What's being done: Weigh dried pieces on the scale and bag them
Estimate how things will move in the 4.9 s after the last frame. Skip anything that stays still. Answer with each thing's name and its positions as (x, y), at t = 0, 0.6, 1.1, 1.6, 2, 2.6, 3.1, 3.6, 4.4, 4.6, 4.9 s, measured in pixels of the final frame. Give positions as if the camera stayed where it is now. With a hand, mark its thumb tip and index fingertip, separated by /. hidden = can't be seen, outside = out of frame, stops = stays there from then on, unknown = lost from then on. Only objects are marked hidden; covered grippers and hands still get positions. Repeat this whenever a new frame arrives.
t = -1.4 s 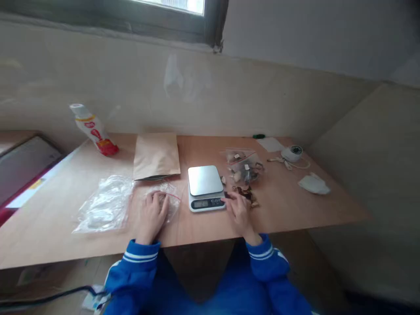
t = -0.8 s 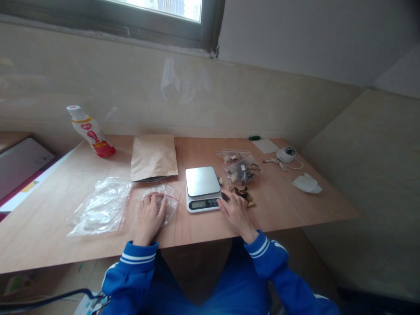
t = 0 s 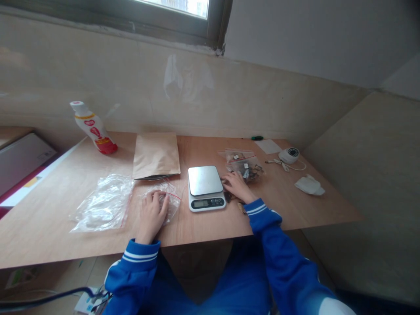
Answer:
pale oblong dried piece: (223, 181) (210, 177) stops
round dark-rimmed dried slice: hidden hidden (234, 191) (223, 178) (214, 175) stops
dark flat dried piece: (228, 197) (228, 197) (228, 197) (228, 197) (228, 197) (231, 190) (208, 183) stops
long brown dried slice: hidden hidden hidden hidden hidden hidden hidden (235, 193) (213, 184) stops
tan dried piece with dark bark: hidden hidden hidden hidden hidden hidden hidden hidden (243, 208) (242, 205) (216, 188)
right hand: (224, 184)/(221, 181) (213, 179)/(210, 172) (236, 195)/(230, 185) (222, 182)/(218, 172) (228, 183)/(224, 176) (228, 191)/(230, 185) (216, 185)/(215, 175) (233, 192)/(233, 195) (243, 212)/(235, 200) (244, 208)/(236, 201) (217, 196)/(213, 187)

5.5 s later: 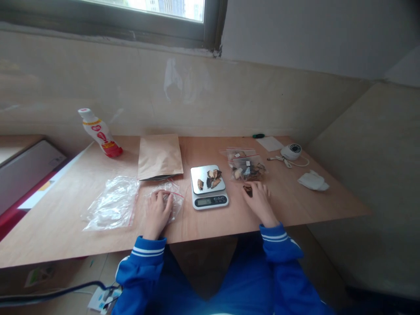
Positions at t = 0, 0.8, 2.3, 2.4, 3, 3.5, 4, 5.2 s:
dark chunky dried piece: (247, 189) (202, 171) stops
small beige dried piece: hidden hidden (260, 206) (260, 206) (257, 206) (256, 207) (256, 205) (221, 184)
right hand: (243, 188)/(243, 184) (202, 172)/(199, 174) (210, 186)/(209, 181) (203, 183)/(203, 181) (249, 199)/(242, 196) (253, 202)/(248, 199) (254, 201)/(249, 196) (245, 197)/(239, 196)

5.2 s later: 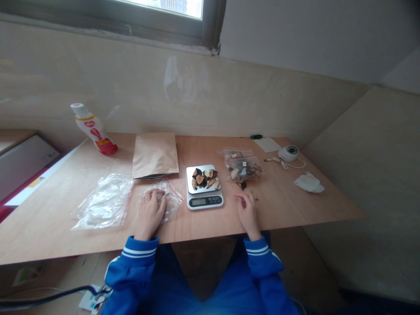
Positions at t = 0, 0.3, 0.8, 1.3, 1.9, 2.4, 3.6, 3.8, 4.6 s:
clear zip bag with red seal: (164, 199) (164, 199) (164, 199) (164, 199) (164, 199) (164, 199) (164, 194) (168, 188) (191, 184)
small dark brown dried piece: (243, 186) (243, 186) (243, 186) (229, 187) (201, 169) (201, 169) (201, 169) (201, 169) hidden
left hand: (164, 197)/(164, 193) (164, 197)/(164, 194) (164, 196)/(164, 194) (164, 196)/(164, 195) (162, 197)/(164, 195) (163, 198)/(165, 195) (171, 199)/(171, 188) (168, 196)/(167, 179) (186, 196)/(179, 179)
right hand: (240, 198)/(235, 197) (239, 199)/(233, 198) (241, 196)/(238, 191) (225, 188)/(223, 185) (208, 163)/(205, 165) (240, 193)/(235, 195) (222, 190)/(220, 180) (210, 185)/(209, 167) (197, 180)/(199, 170)

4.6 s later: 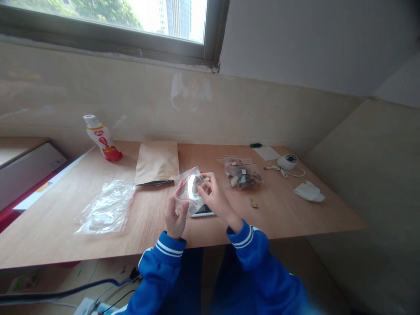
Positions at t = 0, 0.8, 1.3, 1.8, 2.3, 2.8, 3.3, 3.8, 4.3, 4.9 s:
clear zip bag with red seal: (191, 190) (192, 188) (187, 186) (180, 187) stops
left hand: (186, 202)/(180, 185) (186, 204)/(180, 185) (182, 199)/(176, 182) (175, 201)/(171, 184) (177, 199)/(172, 184) unknown
right hand: (197, 186)/(199, 176) (214, 185)/(211, 185) (200, 168)/(195, 161) (193, 187)/(193, 180) (208, 167)/(204, 170) (195, 165)/(187, 165) (197, 187)/(194, 182) (201, 181)/(197, 181) (194, 178)/(187, 173) (212, 178)/(210, 173)

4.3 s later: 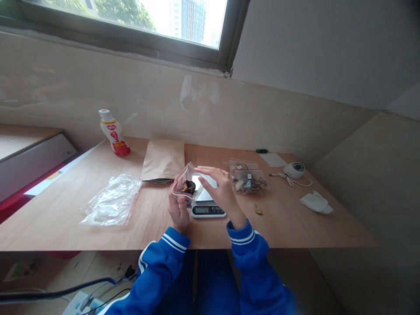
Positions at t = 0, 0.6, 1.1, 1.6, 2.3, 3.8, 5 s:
clear zip bag with red seal: (187, 185) (190, 185) (193, 186) (207, 200) (229, 217) (214, 218) (205, 218)
left hand: (181, 197)/(178, 181) (180, 198)/(178, 181) (181, 198)/(181, 182) (183, 190)/(205, 188) (217, 216)/(224, 206) (186, 204)/(184, 204) (182, 205)/(182, 208)
right hand: (202, 177)/(196, 171) (219, 180)/(216, 174) (219, 175)/(212, 170) (230, 186)/(225, 186) (234, 202)/(223, 194) (246, 210)/(241, 208) (232, 209)/(229, 205)

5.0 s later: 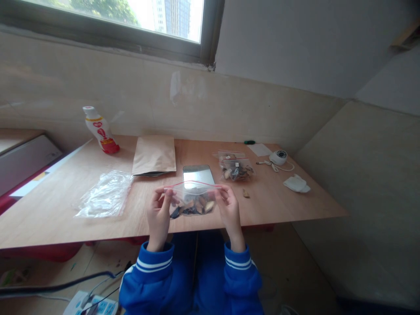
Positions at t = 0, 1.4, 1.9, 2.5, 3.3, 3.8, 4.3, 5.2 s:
left hand: (171, 189)/(171, 194) (176, 189)/(176, 191) (177, 191)/(177, 193) (181, 192)/(181, 191) (184, 195)/(184, 192) (186, 197)/(186, 198) (187, 198)/(188, 200) (192, 200)/(191, 204)
right hand: (217, 191)/(215, 189) (213, 191)/(210, 191) (215, 192)/(213, 191) (210, 193)/(209, 189) (214, 194)/(211, 193) (210, 196)/(208, 195) (211, 196)/(209, 193) (207, 199)/(206, 201)

